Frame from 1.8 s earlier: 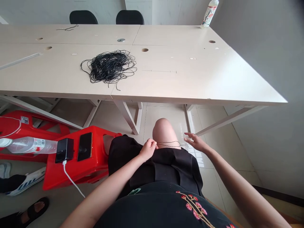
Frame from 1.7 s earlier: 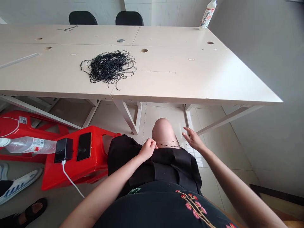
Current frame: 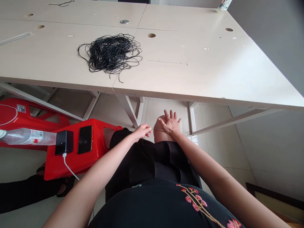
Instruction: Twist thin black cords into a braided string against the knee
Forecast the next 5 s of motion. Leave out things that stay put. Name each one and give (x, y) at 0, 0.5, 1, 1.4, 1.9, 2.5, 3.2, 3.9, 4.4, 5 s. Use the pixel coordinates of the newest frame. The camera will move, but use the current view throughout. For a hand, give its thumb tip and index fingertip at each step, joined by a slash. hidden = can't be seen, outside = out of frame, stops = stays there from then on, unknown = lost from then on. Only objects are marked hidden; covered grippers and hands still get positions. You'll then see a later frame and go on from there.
thin black cord: (159, 130) (160, 131) (159, 130) (159, 130) (158, 132) (159, 135) (168, 142) (163, 138) (158, 130) (159, 125)
left hand: (152, 129)/(150, 130) (154, 131)/(152, 133) (153, 129)/(151, 132) (153, 129)/(150, 131) (156, 132)/(154, 134) (154, 134)/(153, 136) (159, 142)/(158, 146) (156, 139)/(155, 141) (154, 130)/(153, 132) (155, 126)/(154, 127)
right hand: (159, 119)/(165, 110) (162, 119)/(167, 112) (162, 117)/(166, 112) (163, 117)/(166, 115) (159, 134)/(162, 129) (165, 138)/(165, 140) (173, 143)/(176, 138) (159, 144)/(169, 125) (159, 126)/(167, 115) unknown

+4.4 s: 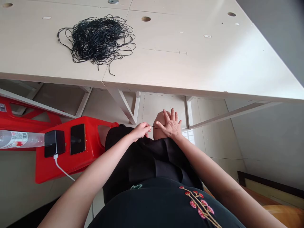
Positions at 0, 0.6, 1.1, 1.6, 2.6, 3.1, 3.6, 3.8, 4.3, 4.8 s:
thin black cord: (155, 127) (157, 122) (156, 119) (156, 117) stops
left hand: (151, 127)/(150, 129) (152, 123)/(150, 124) (152, 119)/(150, 120) (152, 117)/(150, 119) (151, 115)/(150, 116) (151, 117)/(151, 117) (151, 117)/(150, 117) (152, 117)/(150, 116) stops

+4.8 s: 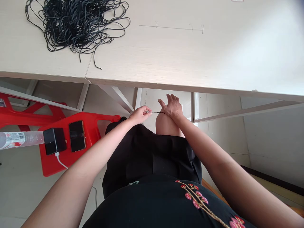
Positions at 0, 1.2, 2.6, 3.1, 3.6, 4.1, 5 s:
right hand: (159, 100)/(167, 95) (159, 101)/(167, 96) (159, 101)/(165, 99) (159, 100)/(165, 100) (159, 100)/(165, 101) stops

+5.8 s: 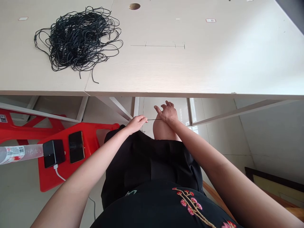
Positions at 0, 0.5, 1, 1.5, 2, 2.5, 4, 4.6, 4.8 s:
thin black cord: (152, 120) (153, 119) (153, 119) (153, 119) (153, 119) (154, 120) (162, 113) (162, 120) (166, 121)
left hand: (147, 118)/(147, 123) (147, 118)/(146, 122) (148, 119)/(147, 122) (148, 119)/(147, 122) (148, 119)/(146, 121) (150, 114)/(147, 122) (163, 120)/(165, 124) (160, 119)/(159, 122) (166, 125)/(165, 129)
right hand: (155, 107)/(161, 108) (155, 106)/(161, 109) (156, 107)/(161, 109) (156, 107)/(161, 109) (156, 106)/(161, 109) (156, 106)/(161, 109) (165, 103)/(166, 99) (166, 126)/(165, 124) (166, 123)/(162, 125)

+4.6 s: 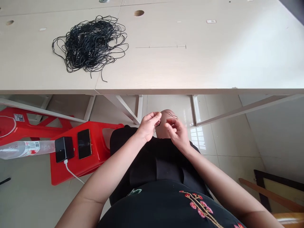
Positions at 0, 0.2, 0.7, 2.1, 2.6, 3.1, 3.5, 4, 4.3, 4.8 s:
thin black cord: (164, 115) (168, 114) (159, 125) (160, 137) (164, 138) (162, 139) (167, 134) (169, 138) (169, 137) (174, 143)
left hand: (162, 114)/(162, 117) (168, 118)/(167, 122) (153, 113)/(159, 122) (159, 119)/(155, 123) (166, 126)/(159, 128) (160, 128)/(164, 133) (171, 133)/(165, 136) (167, 134)/(162, 134) (151, 124)/(145, 124) (172, 144)/(168, 142)
right hand: (169, 120)/(167, 120) (168, 116)/(165, 119) (169, 118)/(166, 124) (172, 115)/(174, 125) (158, 147)/(163, 142) (165, 138)/(166, 139) (165, 135)/(168, 136) (187, 117)/(181, 128) (210, 114)/(197, 128) (196, 150)/(196, 132)

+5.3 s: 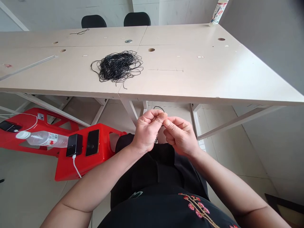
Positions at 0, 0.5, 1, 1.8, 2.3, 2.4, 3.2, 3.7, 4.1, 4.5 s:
thin black cord: (161, 117) (169, 111) (150, 87) (148, 70) (148, 69) (148, 69) (149, 70) (148, 70) (149, 70) (142, 59)
left hand: (168, 113)/(165, 117) (162, 114)/(163, 118) (143, 86)/(143, 90) (142, 69)/(143, 72) (142, 69)/(142, 72) (142, 70)/(142, 72) (141, 70)/(142, 72) (141, 70)/(141, 72) (142, 71)/(142, 72) (138, 55)/(143, 48)
right hand: (167, 120)/(162, 123) (178, 104)/(177, 110) (159, 82)/(161, 88) (154, 68)/(155, 73) (153, 68)/(155, 73) (154, 67)/(155, 72) (154, 68)/(156, 72) (155, 68)/(155, 72) (155, 68)/(156, 72) (143, 51)/(148, 59)

